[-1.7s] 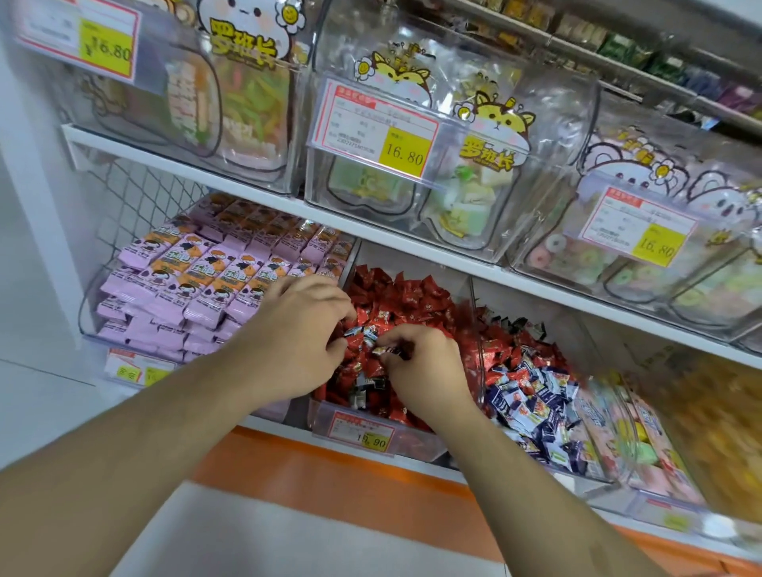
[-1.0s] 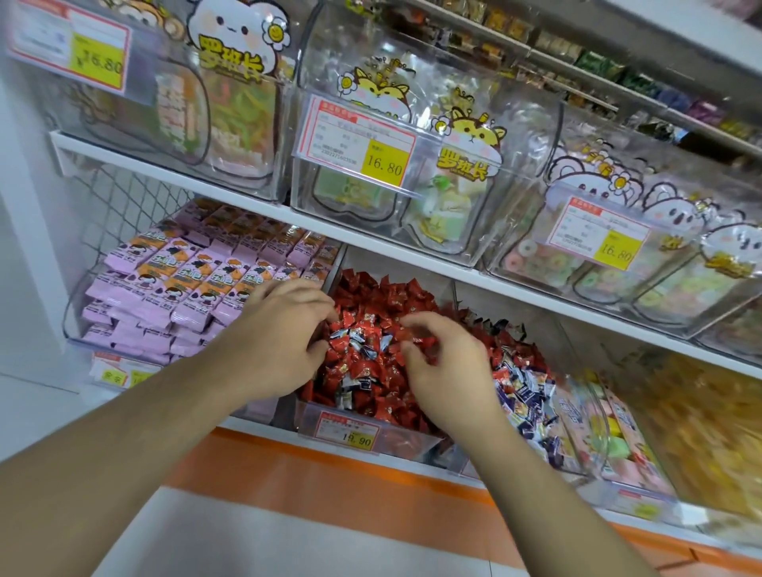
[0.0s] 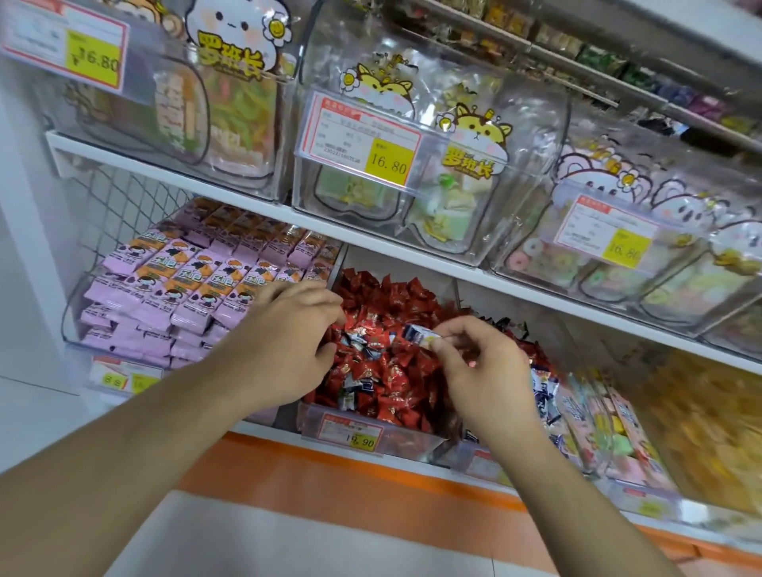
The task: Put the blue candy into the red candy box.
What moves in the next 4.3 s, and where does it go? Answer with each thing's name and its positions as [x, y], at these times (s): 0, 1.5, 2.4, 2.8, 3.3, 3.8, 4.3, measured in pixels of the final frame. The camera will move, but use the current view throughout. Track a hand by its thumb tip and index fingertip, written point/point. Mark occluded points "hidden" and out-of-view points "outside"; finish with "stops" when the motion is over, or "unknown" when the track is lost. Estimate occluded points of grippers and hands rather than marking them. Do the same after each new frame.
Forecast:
blue and white wrapped candy: hidden hidden [383, 346] [385, 355] [474, 378] hidden hidden
left hand: [341, 340]/[353, 313] [338, 340]/[353, 308] [366, 357]/[391, 340] [375, 346]/[382, 357] [464, 358]/[469, 364] [403, 347]/[407, 327] [405, 343]/[402, 338]
right hand: [439, 338]/[436, 343] [410, 323]/[404, 311] [477, 390]/[468, 362] [484, 391]/[478, 372] [460, 384]/[463, 360] [509, 400]/[508, 371] [503, 403]/[498, 374]

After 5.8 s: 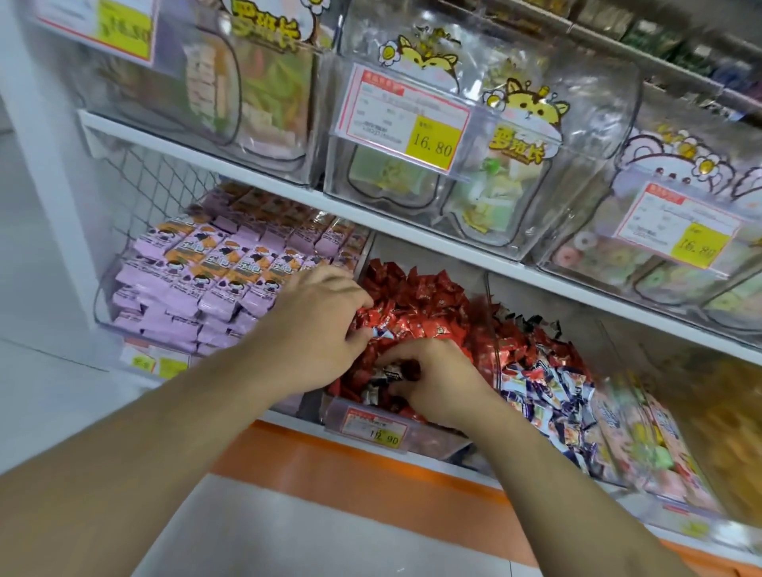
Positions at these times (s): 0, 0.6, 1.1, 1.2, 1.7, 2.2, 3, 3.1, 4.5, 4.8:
blue and white wrapped candy: [388, 374] [419, 347] hidden hidden hidden hidden hidden hidden hidden hidden
blue and white wrapped candy: hidden hidden hidden hidden hidden hidden hidden hidden [495, 361] [576, 385]
left hand: [377, 322]/[379, 293] [383, 318]/[389, 293] [379, 326]/[389, 304] [372, 324]/[384, 301] [358, 320]/[376, 292] [369, 319]/[383, 294] [373, 319]/[387, 294] [364, 313]/[379, 289] [388, 330]/[402, 303] [376, 325]/[390, 306]
right hand: [396, 384]/[378, 362] [425, 352]/[414, 333] [546, 397]/[548, 352] [539, 398]/[536, 356] [365, 389]/[366, 389] [416, 362]/[420, 366] [480, 385]/[470, 358] [439, 367]/[425, 340] [519, 361]/[517, 368] [575, 380]/[569, 366]

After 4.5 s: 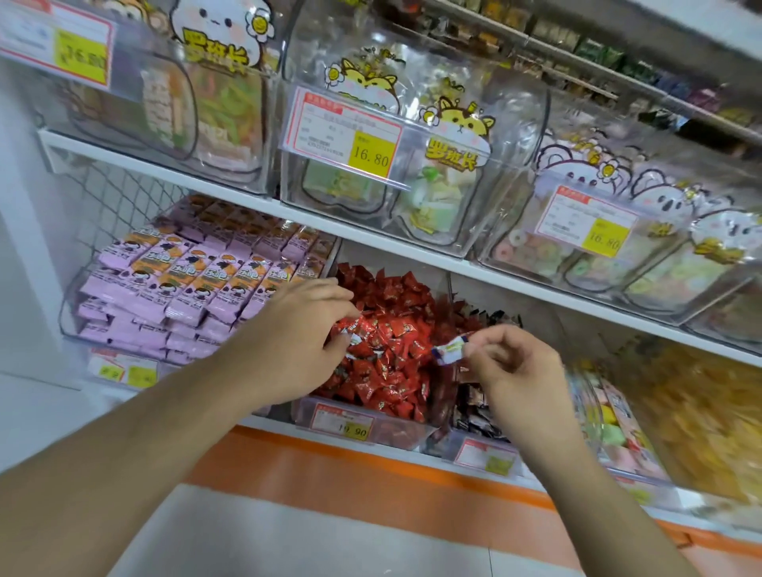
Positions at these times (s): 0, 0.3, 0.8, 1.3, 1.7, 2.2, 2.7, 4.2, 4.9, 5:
blue and white wrapped candy: [450, 351] [525, 369] hidden hidden hidden hidden hidden hidden hidden hidden
blue and white wrapped candy: hidden hidden hidden [386, 340] [508, 354] hidden hidden hidden hidden hidden
blue and white wrapped candy: hidden hidden hidden hidden hidden hidden hidden hidden [378, 339] [411, 342]
left hand: [351, 328]/[364, 302] [339, 323]/[353, 305] [337, 322]/[348, 300] [337, 322]/[348, 300] [337, 328]/[352, 308] [327, 320]/[340, 293] [328, 317]/[341, 292] [343, 328]/[356, 305] [334, 323]/[348, 299] [334, 324]/[348, 299]
right hand: [472, 350]/[470, 356] [524, 365]/[518, 352] [386, 343]/[369, 344] [408, 332]/[394, 326] [507, 359]/[503, 336] [370, 326]/[353, 320] [339, 357]/[336, 324] [434, 345]/[425, 328] [385, 331]/[374, 327] [420, 325]/[409, 319]

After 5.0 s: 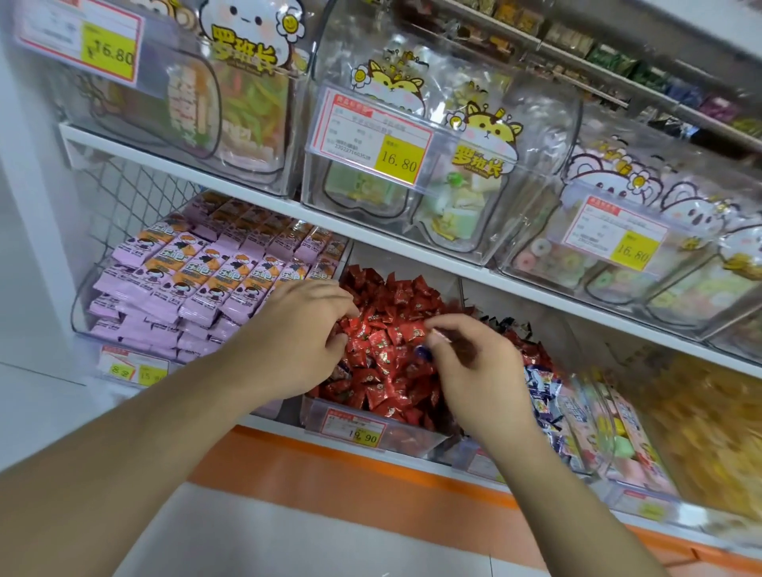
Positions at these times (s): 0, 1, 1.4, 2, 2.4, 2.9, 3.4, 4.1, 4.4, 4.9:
blue and white wrapped candy: hidden [343, 373] [442, 358] hidden hidden hidden hidden hidden hidden hidden
left hand: [348, 328]/[362, 303] [337, 323]/[350, 298] [346, 329]/[359, 301] [331, 327]/[345, 292] [332, 322]/[347, 289] [340, 330]/[355, 297] [323, 327]/[340, 285] [345, 335]/[361, 300] [363, 343]/[378, 309] [336, 328]/[356, 311]
right hand: [436, 332]/[425, 325] [368, 363]/[341, 369] [467, 351]/[465, 359] [379, 363]/[369, 348] [349, 356]/[339, 354] [502, 367]/[506, 339] [333, 363]/[322, 346] [445, 338]/[440, 347] [538, 367]/[534, 350] [362, 360]/[341, 360]

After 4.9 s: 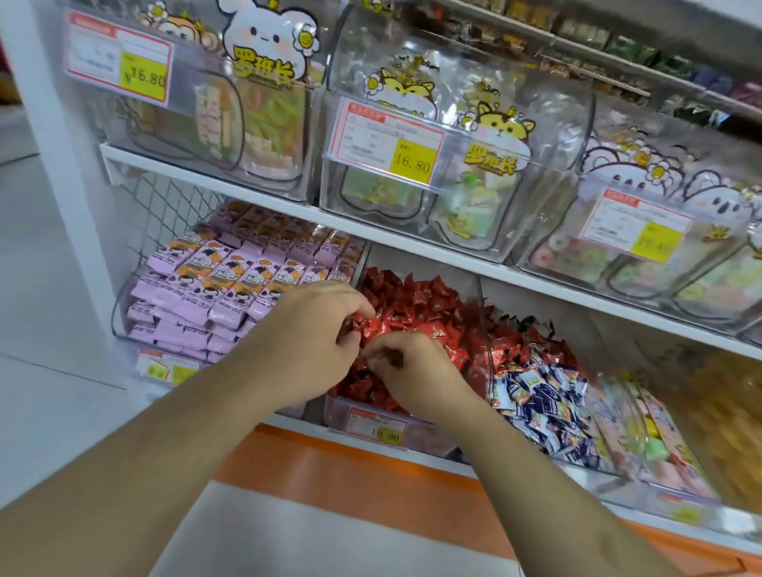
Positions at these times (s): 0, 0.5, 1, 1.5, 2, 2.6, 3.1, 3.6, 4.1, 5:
left hand: [356, 328]/[374, 311] [358, 329]/[372, 312] [372, 329]/[390, 314] [378, 337]/[395, 321] [366, 332]/[381, 316] [386, 342]/[404, 327] [372, 334]/[389, 315] [364, 329]/[378, 308] [369, 332]/[382, 311] [378, 341]/[397, 324]
right hand: [382, 360]/[361, 360] [384, 378]/[363, 380] [448, 349]/[435, 346] [522, 367]/[516, 348] [394, 387]/[366, 377] [538, 361]/[527, 345] [436, 362]/[420, 349] [396, 373]/[385, 349] [402, 369]/[385, 367] [520, 373]/[516, 341]

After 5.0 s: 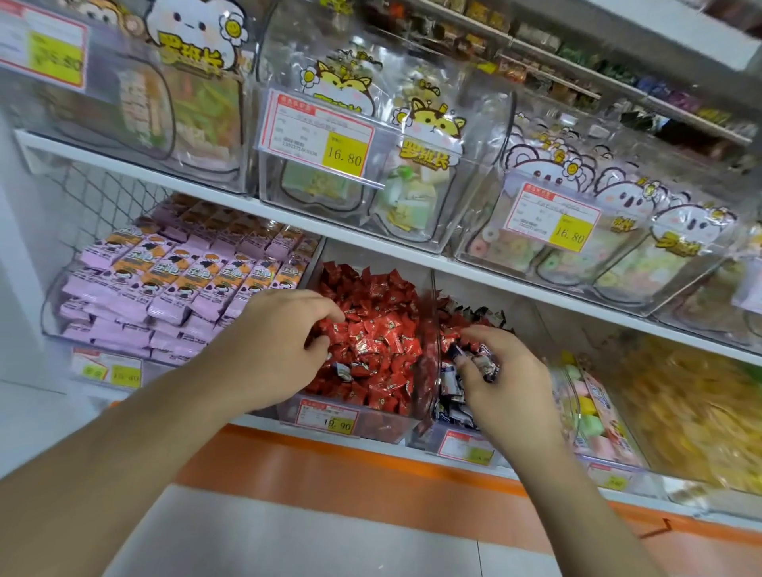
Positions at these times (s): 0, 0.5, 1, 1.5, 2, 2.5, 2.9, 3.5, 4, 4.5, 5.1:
blue and white wrapped candy: [343, 371] [342, 369] [474, 330] hidden hidden hidden hidden hidden hidden hidden hidden
left hand: [326, 332]/[345, 316] [321, 330]/[336, 306] [350, 348]/[356, 318] [368, 379]/[381, 352] [365, 362]/[378, 348] [349, 372]/[366, 358] [362, 340]/[372, 342] [403, 354]/[413, 331] [395, 390]/[401, 369] [384, 362]/[391, 343] [386, 384]/[399, 374]
right hand: [464, 359]/[460, 329] [353, 375]/[335, 361] [467, 340]/[472, 316] [446, 371]/[444, 343] [442, 375]/[440, 345] [437, 377]/[439, 342] [442, 376]/[443, 338] [485, 370]/[491, 332] [434, 393]/[436, 338] stops

